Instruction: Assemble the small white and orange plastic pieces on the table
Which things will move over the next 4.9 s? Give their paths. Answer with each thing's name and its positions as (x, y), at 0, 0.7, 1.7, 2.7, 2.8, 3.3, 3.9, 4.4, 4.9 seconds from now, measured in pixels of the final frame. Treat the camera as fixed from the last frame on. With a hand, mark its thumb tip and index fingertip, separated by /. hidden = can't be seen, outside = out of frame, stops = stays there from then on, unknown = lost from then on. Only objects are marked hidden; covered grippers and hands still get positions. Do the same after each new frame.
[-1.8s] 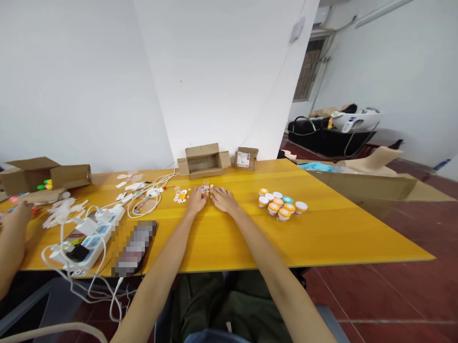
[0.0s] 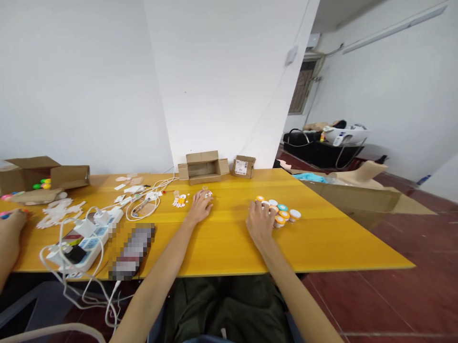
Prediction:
small orange and white plastic capsule: (245, 210) (225, 213) (215, 213) (214, 212) (213, 211) (214, 212) (218, 212) stops
left hand: (209, 205)/(214, 201) (214, 207)/(216, 207) (215, 213)/(214, 216) (215, 212)/(212, 218) (215, 212)/(212, 218) (215, 209)/(212, 217) (216, 207)/(214, 214) (217, 206)/(215, 215) (219, 212)/(219, 216)
right hand: (250, 210)/(245, 204) (224, 218)/(220, 211) (211, 221)/(215, 221) (213, 222)/(215, 221) (213, 221)/(215, 219) (211, 219)/(212, 217) (214, 218)/(215, 214) (215, 217)/(214, 213) (222, 216)/(215, 206)

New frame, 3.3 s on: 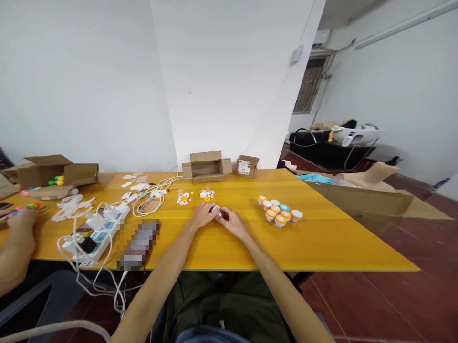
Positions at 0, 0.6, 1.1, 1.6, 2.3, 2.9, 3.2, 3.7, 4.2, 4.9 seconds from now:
right hand: (214, 217)/(215, 216) (217, 217)/(218, 212) (218, 216)/(217, 212) (225, 215)/(218, 205) (220, 208)/(221, 210) (220, 208)/(222, 208) (220, 209)/(221, 205) stops

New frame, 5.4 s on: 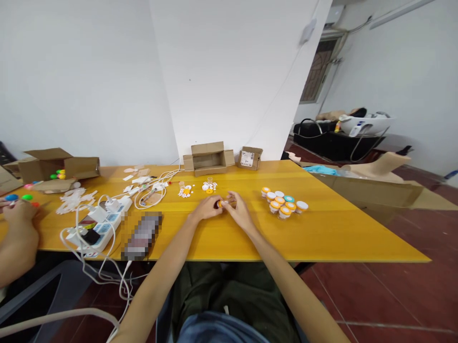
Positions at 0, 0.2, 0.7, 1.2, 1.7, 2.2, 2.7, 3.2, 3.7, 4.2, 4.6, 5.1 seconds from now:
right hand: (222, 202)/(223, 195) (223, 202)/(224, 198) (229, 198)/(228, 192) (230, 204)/(227, 196) (227, 205)/(230, 197) (229, 203)/(229, 195) (229, 200)/(227, 198) (226, 203)/(227, 208) (228, 205)/(226, 205) (221, 209)/(218, 205) (219, 210)/(218, 205) (219, 208)/(221, 208)

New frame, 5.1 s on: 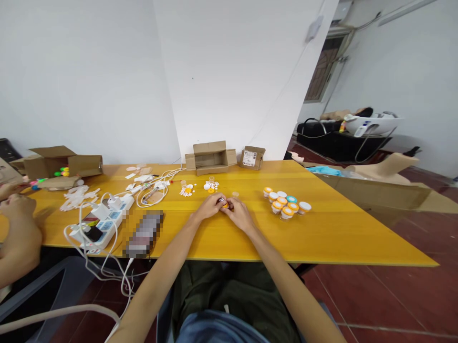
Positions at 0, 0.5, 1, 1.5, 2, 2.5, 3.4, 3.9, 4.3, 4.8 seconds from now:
small orange and white plastic capsule: (224, 204) (225, 204) (226, 204) (225, 204) (225, 204) (224, 205) (216, 205) (212, 206) stops
left hand: (225, 202)/(226, 205) (227, 201)/(227, 205) (227, 200)/(227, 205) (227, 200)/(227, 206) (227, 201)/(227, 205) (222, 198)/(224, 203) (216, 191)/(219, 190) (223, 194)/(219, 192) (226, 197)/(221, 193) (226, 197)/(223, 194)
right hand: (221, 207)/(222, 207) (222, 208)/(222, 207) (223, 208)/(222, 207) (223, 207)/(222, 207) (223, 207)/(223, 208) (223, 209)/(222, 208) (210, 208)/(210, 205) (221, 192)/(219, 199) stops

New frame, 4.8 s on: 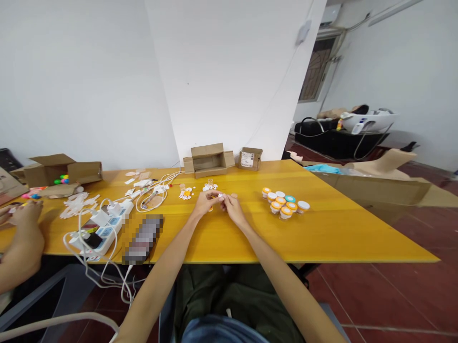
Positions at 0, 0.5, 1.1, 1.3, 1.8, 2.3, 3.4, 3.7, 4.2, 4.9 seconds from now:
bunch of small white plastic parts: (220, 196) (221, 198) (221, 197) (222, 196) (223, 195) (229, 193) (221, 196) stops
left hand: (225, 199)/(222, 196) (224, 200)/(222, 198) (224, 200)/(223, 196) (224, 200)/(223, 197) (224, 199)/(223, 196) (225, 205)/(226, 206) (221, 196)/(220, 196) (221, 195)/(219, 195) (225, 198)/(225, 196) (223, 199)/(224, 196)

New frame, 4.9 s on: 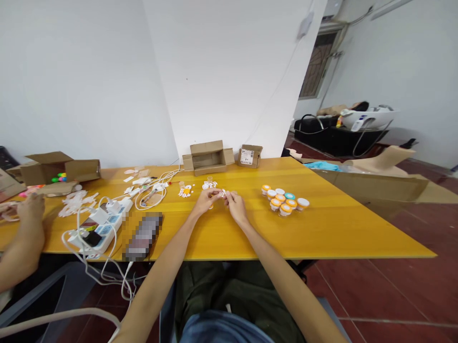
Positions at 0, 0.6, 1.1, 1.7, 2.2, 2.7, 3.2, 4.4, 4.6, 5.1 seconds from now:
bunch of small white plastic parts: (223, 193) (225, 192) (223, 202) (222, 203) (222, 203) (222, 203) hidden hidden hidden hidden
left hand: (223, 196)/(223, 194) (222, 202)/(224, 202) (219, 200)/(222, 200) (220, 202)/(223, 200) (221, 202)/(223, 200) (208, 187)/(211, 194) (204, 185)/(208, 193) (214, 190)/(209, 200) stops
right hand: (225, 189)/(222, 201) (226, 190)/(224, 196) (225, 206)/(223, 206) (234, 202)/(231, 193) (231, 204)/(225, 194) (223, 202)/(219, 198) (208, 208)/(204, 207) (211, 203)/(208, 198) stops

